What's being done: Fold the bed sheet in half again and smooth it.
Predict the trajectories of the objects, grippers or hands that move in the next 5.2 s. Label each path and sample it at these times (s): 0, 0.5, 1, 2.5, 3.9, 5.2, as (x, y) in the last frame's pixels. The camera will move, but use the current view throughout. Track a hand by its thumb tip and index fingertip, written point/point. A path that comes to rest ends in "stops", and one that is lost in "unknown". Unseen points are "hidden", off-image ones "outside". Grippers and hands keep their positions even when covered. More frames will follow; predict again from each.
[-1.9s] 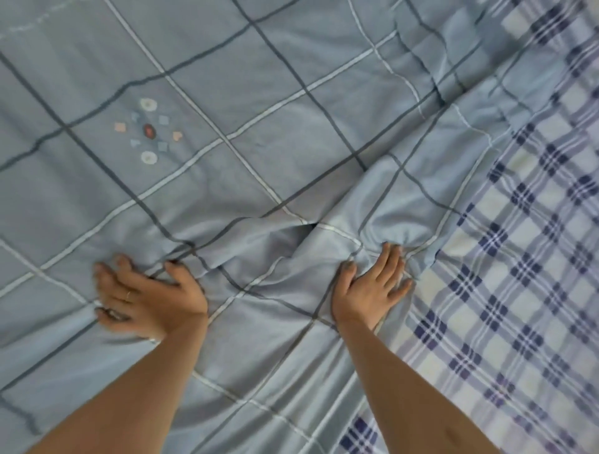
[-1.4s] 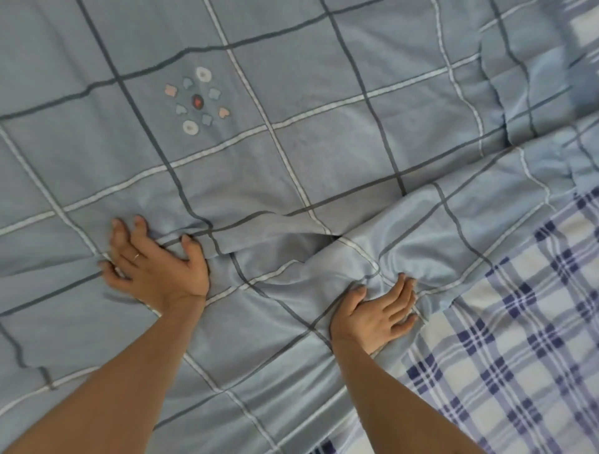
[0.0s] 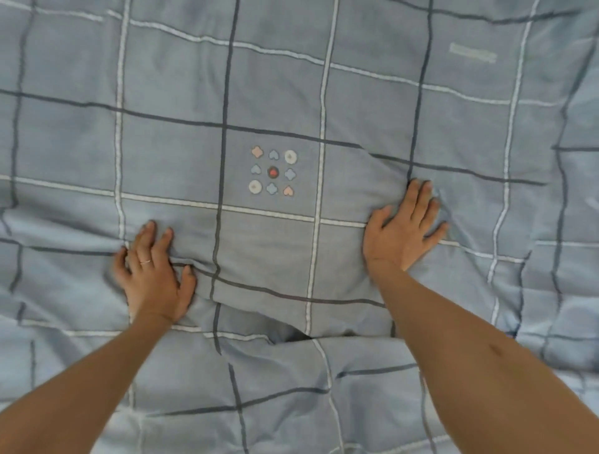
blue-grey grid-patterned bed sheet: (281, 206) (277, 224) (318, 325) (358, 334) (361, 306) (374, 324)
left hand: (187, 263)/(163, 231) (268, 338)/(246, 308) (346, 445)/(336, 398) outside/(285, 424) outside/(290, 424) outside/(289, 417)
right hand: (388, 211)/(419, 186) (375, 200)/(413, 179) (426, 424)/(429, 387) (581, 413)/(597, 388) outside outside

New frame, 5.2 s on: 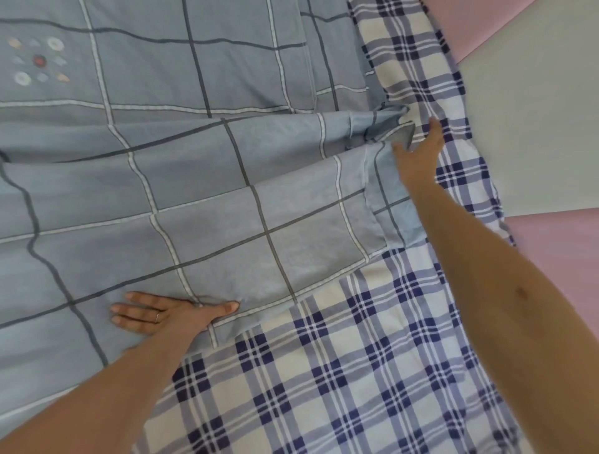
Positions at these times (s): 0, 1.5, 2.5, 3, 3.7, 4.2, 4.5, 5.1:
blue-grey grid-patterned bed sheet: (173, 168) (162, 174) (196, 140) (194, 135) (216, 138) (194, 158) (112, 187) outside
left hand: (243, 299)/(128, 295) (241, 246)/(220, 201) (226, 204)/(220, 195) (230, 219)/(218, 178) (219, 221)/(212, 183) (228, 225)/(216, 184) (222, 234)/(215, 188) outside
right hand: (397, 144)/(426, 122) (386, 215)/(409, 198) (375, 187)/(377, 196) (328, 192)/(341, 162) (442, 215)/(440, 213) (244, 226)/(252, 191) (242, 218)/(256, 181) outside

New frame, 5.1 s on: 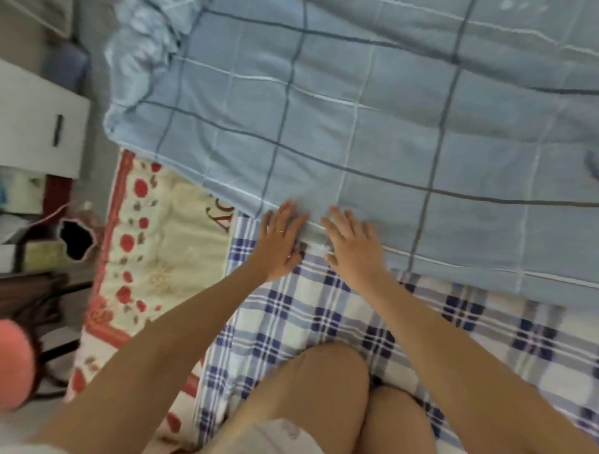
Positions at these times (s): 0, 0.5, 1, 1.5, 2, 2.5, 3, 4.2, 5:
blue-grey grid-patterned bed sheet: (374, 122) (357, 122) (377, 130) (378, 133) (379, 145) (373, 151) (358, 152) (462, 171) (483, 173)
left hand: (301, 249)/(305, 216) (273, 227)/(276, 208) (332, 242)/(332, 234) (326, 240)/(323, 241) (303, 269)/(319, 264) (286, 255)/(299, 246) (236, 212)/(242, 208) (396, 313)/(410, 304) (501, 319)/(524, 317)
right hand: (338, 271)/(335, 231) (406, 283)/(393, 246) (416, 258)/(420, 255) (435, 286)/(429, 264) (426, 285)/(418, 281) (422, 312)/(413, 292) (403, 284)/(402, 284) (538, 326)/(533, 316) outside

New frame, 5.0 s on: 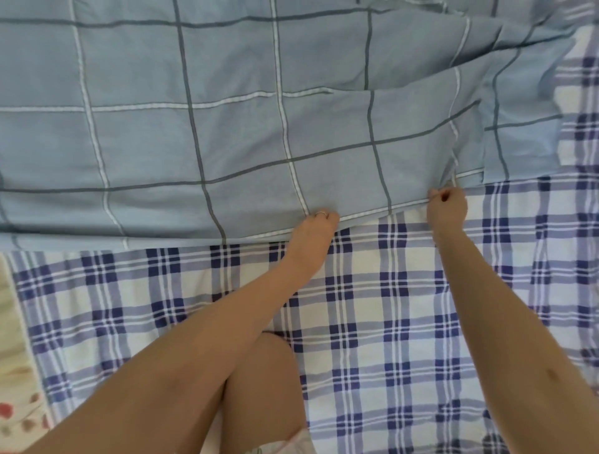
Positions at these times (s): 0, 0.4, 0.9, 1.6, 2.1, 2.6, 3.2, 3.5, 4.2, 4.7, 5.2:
blue-grey grid-patterned bed sheet: (253, 108) (279, 104) (298, 96) (324, 75) (371, 41) (368, 23) (271, 25) (181, 6) outside outside outside
left hand: (311, 235)/(327, 225) (332, 235)/(332, 219) (345, 222)/(348, 221) (349, 201)/(323, 138) (393, 198)/(320, 126) (394, 195)/(326, 121) (368, 198)/(325, 130) (197, 218)/(210, 177) outside outside outside
right hand: (433, 191)/(434, 195) (466, 163)/(471, 180) (491, 182)/(490, 179) (538, 156)/(562, 158) (565, 175)/(575, 174) (484, 137)/(526, 117) (428, 127)/(456, 112) (240, 120)/(244, 83) outside outside outside

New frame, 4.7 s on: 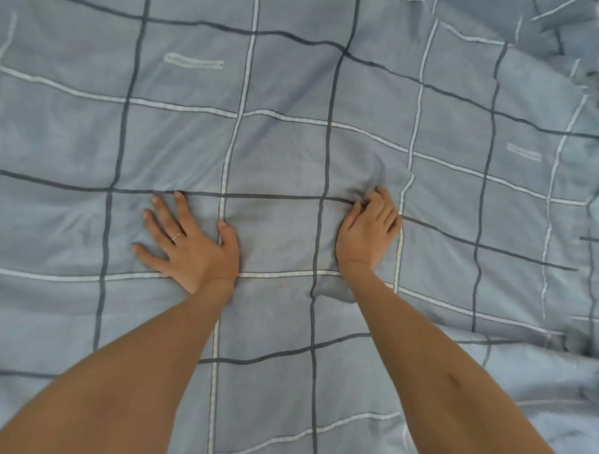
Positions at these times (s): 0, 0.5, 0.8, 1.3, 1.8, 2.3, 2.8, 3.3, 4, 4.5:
blue-grey grid-patterned bed sheet: (281, 211) (278, 202) (288, 203) (315, 238) (375, 247) (397, 229) (402, 211) (398, 188) (383, 191) (404, 160)
left hand: (221, 222)/(176, 195) (219, 223)/(174, 195) (220, 219)/(176, 195) (224, 228)/(201, 193) (349, 198)/(344, 187) (346, 183)/(338, 178) (354, 188)/(334, 180) (351, 185)/(335, 177) (349, 196)/(336, 186) (453, 69)/(476, 2)
right hand: (363, 201)/(368, 197) (362, 206)/(361, 202) (376, 182)/(374, 180) (434, 209)/(438, 182) (502, 253)/(504, 243) (564, 184)/(554, 167) (467, 234)/(505, 239) (468, 169)/(500, 159) (469, 238)/(494, 245) (468, 236)/(495, 246)

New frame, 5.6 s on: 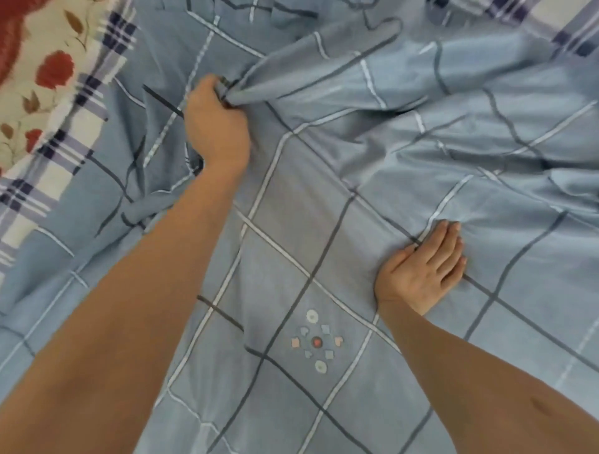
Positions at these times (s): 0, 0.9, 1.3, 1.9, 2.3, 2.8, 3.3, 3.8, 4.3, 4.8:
blue-grey grid-patterned bed sheet: (314, 253) (318, 221) (331, 213) (332, 184) (320, 204) (300, 264) (254, 311) (218, 292) (172, 292) (172, 290)
left hand: (221, 107)/(231, 98) (313, 58)/(259, 3) outside (334, 63)/(353, 7) (284, 83)/(270, 41) (216, 233)/(187, 206) (273, 359)/(262, 321) (141, 310)/(141, 285) (16, 217)/(31, 220) (66, 193)/(65, 207)
right hand: (417, 247)/(451, 226) (407, 243)/(446, 222) (408, 248)/(447, 228) (407, 240)/(445, 221) (407, 240)/(445, 221) (408, 242)/(441, 222) (293, 275)/(279, 240) (231, 203)/(228, 160) (226, 201)/(228, 159) (224, 201)/(226, 160)

